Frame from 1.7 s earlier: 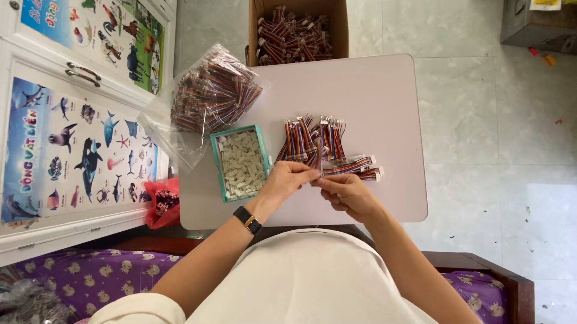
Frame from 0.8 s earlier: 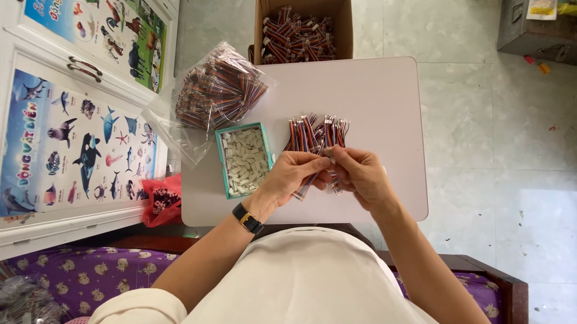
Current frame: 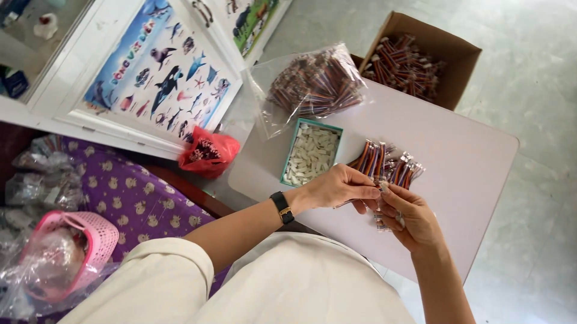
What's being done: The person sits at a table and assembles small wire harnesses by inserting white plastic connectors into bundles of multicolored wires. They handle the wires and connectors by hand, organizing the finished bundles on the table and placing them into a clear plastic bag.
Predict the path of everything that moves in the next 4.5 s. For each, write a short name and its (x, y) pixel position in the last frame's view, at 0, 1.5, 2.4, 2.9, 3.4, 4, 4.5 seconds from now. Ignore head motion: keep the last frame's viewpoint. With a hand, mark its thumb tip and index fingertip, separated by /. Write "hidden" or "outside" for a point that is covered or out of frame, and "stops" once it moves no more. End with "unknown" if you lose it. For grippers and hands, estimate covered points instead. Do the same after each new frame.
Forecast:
multicolored wire bundle: (353, 197) (354, 189) (376, 190) (378, 188) (378, 186) (382, 183) (383, 189)
white plastic connector: (383, 185) (393, 193) (390, 194) (388, 194) (390, 195) (398, 194) (401, 193)
left hand: (376, 194)/(379, 195) (385, 196)/(383, 200) (389, 195)/(384, 202) (383, 197)/(380, 205) (386, 195)/(386, 199) (386, 192)/(384, 194) (387, 195)/(390, 187)
right hand: (387, 189)/(380, 181) (400, 197)/(395, 182) (392, 199)/(393, 192) (388, 198)/(390, 192) (388, 202)/(391, 194) (398, 199)/(401, 192) (401, 196)/(401, 191)

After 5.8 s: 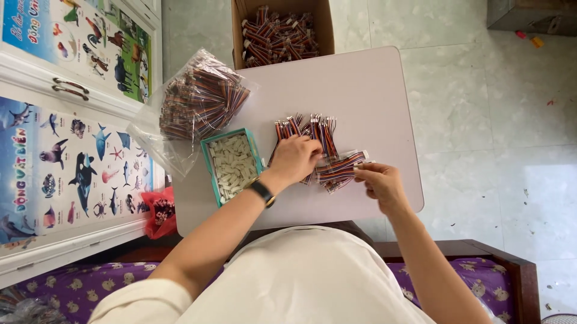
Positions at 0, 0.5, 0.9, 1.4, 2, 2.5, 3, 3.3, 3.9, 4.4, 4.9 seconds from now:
multicolored wire bundle: hidden hidden (313, 155) (313, 163) (304, 182) (301, 189) (297, 187) (290, 190) (288, 186) stops
left hand: (319, 155)/(319, 154) (319, 150)/(317, 152) (309, 172)/(305, 174) (322, 172)/(325, 171) (321, 166)/(325, 168) (319, 177)/(324, 179) (314, 175)/(320, 177) (314, 185)/(314, 189) (314, 181)/(314, 185) stops
right hand: (355, 170)/(357, 167) (350, 156)/(348, 156) (320, 174)/(314, 177) (322, 179)/(318, 183) (325, 153)/(322, 155) (328, 162)/(320, 156) (326, 166)/(320, 161) (327, 173)/(319, 163) (329, 173)/(322, 161) (326, 170)/(322, 160) (328, 173)/(327, 164)

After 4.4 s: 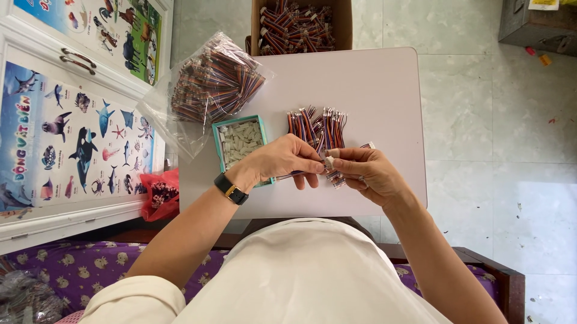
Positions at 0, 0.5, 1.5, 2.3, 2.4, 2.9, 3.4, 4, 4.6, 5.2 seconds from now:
multicolored wire bundle: (297, 173) (296, 173) (298, 174) (299, 172) (299, 172) (310, 166) (314, 159) (320, 150) (322, 150) (354, 161)
white plastic connector: (328, 162) (330, 163) (331, 166) (333, 165) (333, 165) (334, 160) (332, 157) (334, 152) (336, 152) (377, 162)
left hand: (322, 171)/(325, 170) (322, 171)/(323, 173) (324, 173)/(325, 175) (326, 170)/(326, 172) (327, 169)/(326, 171) (334, 169)/(330, 172) (328, 163)/(327, 172) (330, 158)/(328, 168) (325, 156)/(322, 162) (314, 153)/(309, 138)
right hand: (335, 162)/(331, 152) (335, 165)/(335, 156) (338, 168)/(336, 160) (338, 166)/(338, 158) (339, 166)/(339, 159) (339, 161)/(339, 155) (333, 160)/(336, 153) (335, 155)/(338, 148) (337, 154)/(339, 149) (371, 157)/(379, 157)

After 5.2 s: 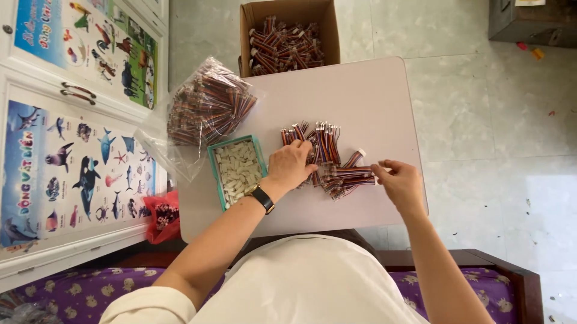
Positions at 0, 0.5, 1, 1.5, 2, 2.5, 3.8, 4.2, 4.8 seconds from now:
multicolored wire bundle: hidden (319, 174) (327, 166) (320, 179) (312, 178) (306, 183) (299, 181) stops
left hand: (313, 166)/(308, 152) (320, 157)/(313, 161) (332, 163)/(325, 166) (335, 163)/(339, 164) (325, 162)/(328, 165) (323, 169)/(326, 172) (325, 177)/(325, 179) stops
right hand: (370, 166)/(378, 165) (329, 180)/(328, 183) (329, 179)/(325, 177) (349, 158)/(339, 157) (347, 147)/(336, 148) (340, 157)/(328, 153) (343, 171)/(334, 159) stops

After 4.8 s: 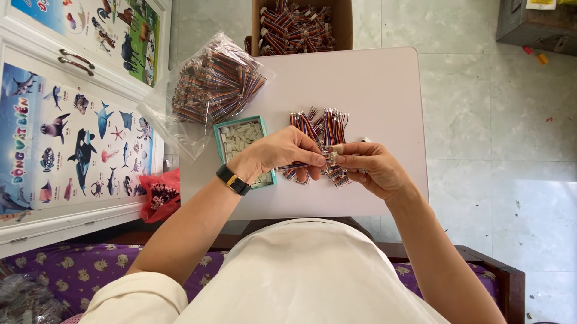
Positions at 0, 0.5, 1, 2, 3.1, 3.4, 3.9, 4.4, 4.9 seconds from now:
multicolored wire bundle: (298, 166) (300, 168) (310, 158) (316, 151) (326, 150) (323, 158) hidden hidden hidden
multicolored wire bundle: hidden hidden hidden hidden hidden hidden (309, 135) (310, 138) (309, 152)
left hand: (324, 165)/(323, 166) (325, 168)/(324, 167) (328, 161)/(326, 164) (320, 157)/(323, 161) (322, 160)/(321, 160) (326, 165)/(327, 163) (304, 151)/(296, 148) (312, 152)/(308, 156) (311, 132)/(317, 131)
right hand: (341, 160)/(335, 146) (339, 159)/(336, 152) (333, 157)/(335, 150) (326, 160)/(328, 153) (334, 155)/(335, 148) (337, 158)/(338, 154) (318, 149)/(320, 153) (317, 152)/(316, 160) (322, 168)/(316, 166)

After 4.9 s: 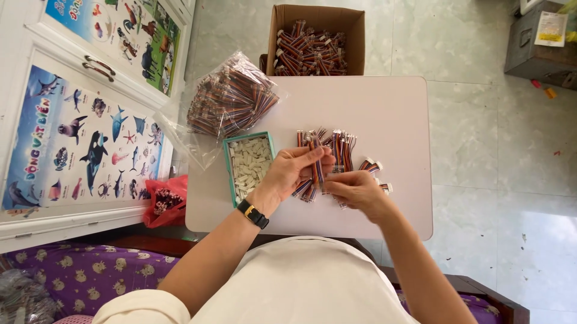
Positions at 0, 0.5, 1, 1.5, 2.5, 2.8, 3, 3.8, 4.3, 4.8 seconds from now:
multicolored wire bundle: (318, 168) (316, 179) (311, 193) (309, 194) (305, 189) (313, 188) (319, 179) (322, 173) (329, 170) (333, 167)
left hand: (321, 149)/(327, 149) (326, 164)/(331, 165) (326, 183)/(330, 185) (329, 188)/(332, 190) (325, 192)/(324, 191) (329, 191)/(326, 190) (332, 184)/(331, 186) (330, 178)/(327, 187) (331, 174)/(330, 170) (332, 173)/(331, 175)
right hand: (329, 185)/(324, 183) (343, 149)/(331, 148) (345, 175)/(334, 170) (338, 186)/(328, 167) (342, 184)/(336, 175) (337, 185)/(336, 179) (336, 181)/(337, 175) (335, 180)/(337, 172) (342, 172)/(344, 166) (342, 172)/(342, 167)

